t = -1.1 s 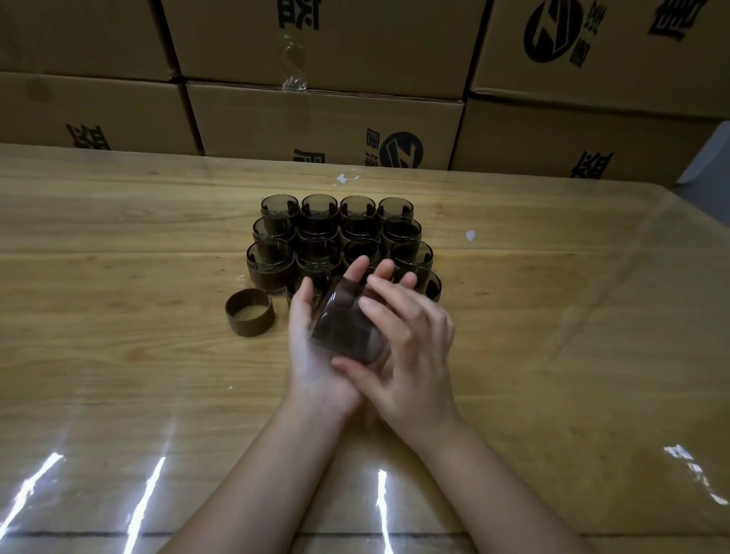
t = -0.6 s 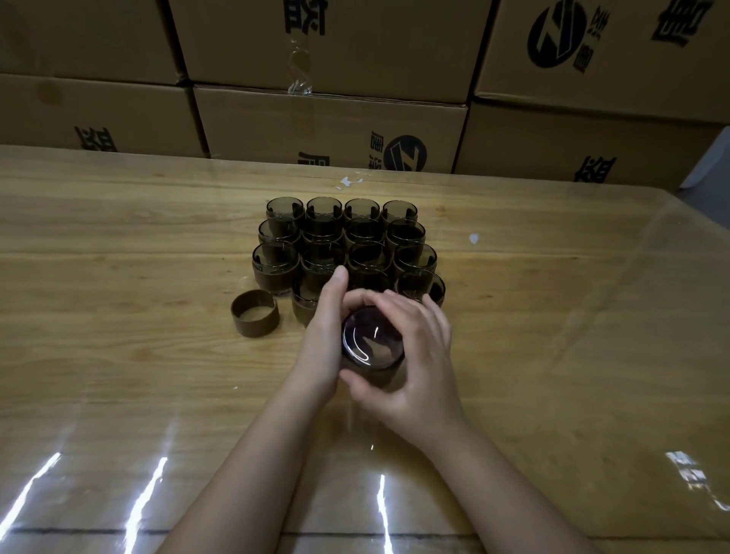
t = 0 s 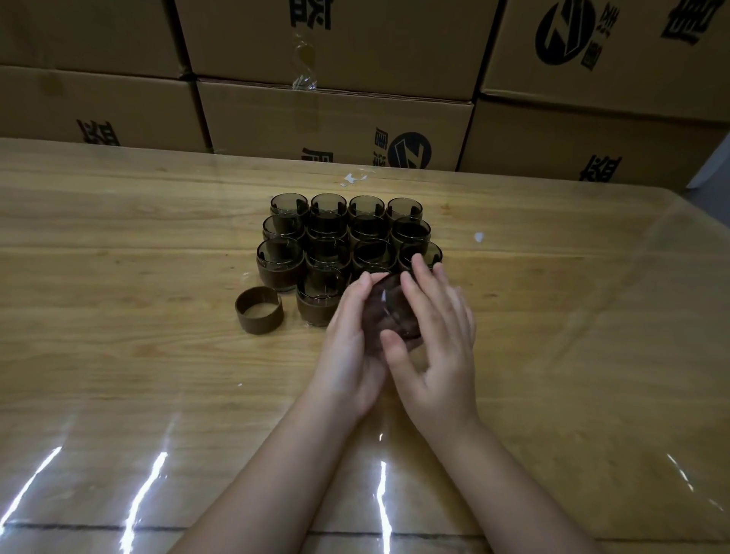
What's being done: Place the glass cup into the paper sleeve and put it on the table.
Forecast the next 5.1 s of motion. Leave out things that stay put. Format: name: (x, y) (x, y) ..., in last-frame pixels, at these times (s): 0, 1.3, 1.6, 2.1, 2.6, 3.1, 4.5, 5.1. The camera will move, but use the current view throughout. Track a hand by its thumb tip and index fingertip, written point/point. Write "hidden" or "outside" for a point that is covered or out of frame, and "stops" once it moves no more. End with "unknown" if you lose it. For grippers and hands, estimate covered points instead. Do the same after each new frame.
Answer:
smoky glass cup: (391, 312) hidden (253, 275) (358, 294) (382, 311) (410, 310) (400, 321) (413, 311)
brown paper sleeve: (259, 310) hidden hidden (415, 313) (430, 321) (439, 308) (396, 318) (418, 318)

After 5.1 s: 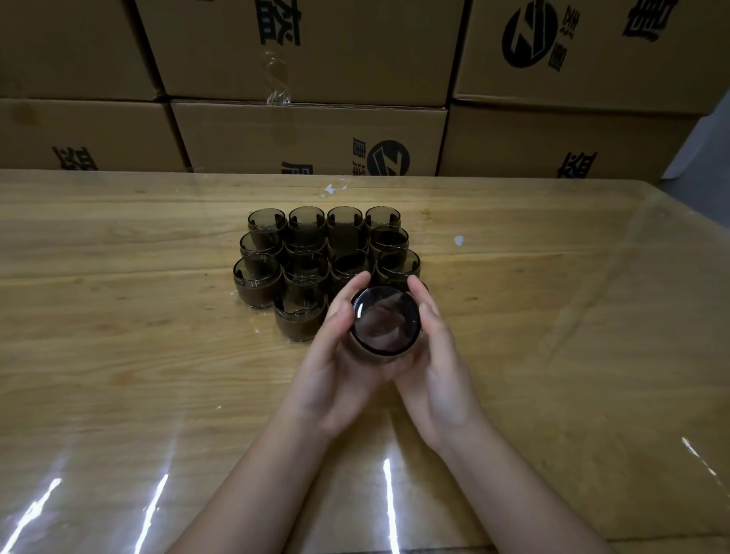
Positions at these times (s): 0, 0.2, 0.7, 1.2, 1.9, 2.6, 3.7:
smoky glass cup: (384, 322) (377, 319) (367, 347) (394, 315) (395, 316) (399, 300) (231, 292)
brown paper sleeve: (384, 331) (377, 328) (368, 349) (394, 316) (395, 316) (399, 301) (232, 304)
left hand: (362, 304)/(379, 273) (354, 306)/(367, 275) (359, 305)/(350, 291) (374, 313)/(379, 282) (377, 309)/(382, 283) (382, 320)/(372, 280) (254, 305)/(202, 278)
right hand: (407, 309)/(398, 277) (405, 313)/(397, 272) (375, 333)/(388, 274) (410, 299)/(396, 270) (401, 305)/(397, 274) (403, 306)/(403, 273) (417, 323)/(429, 295)

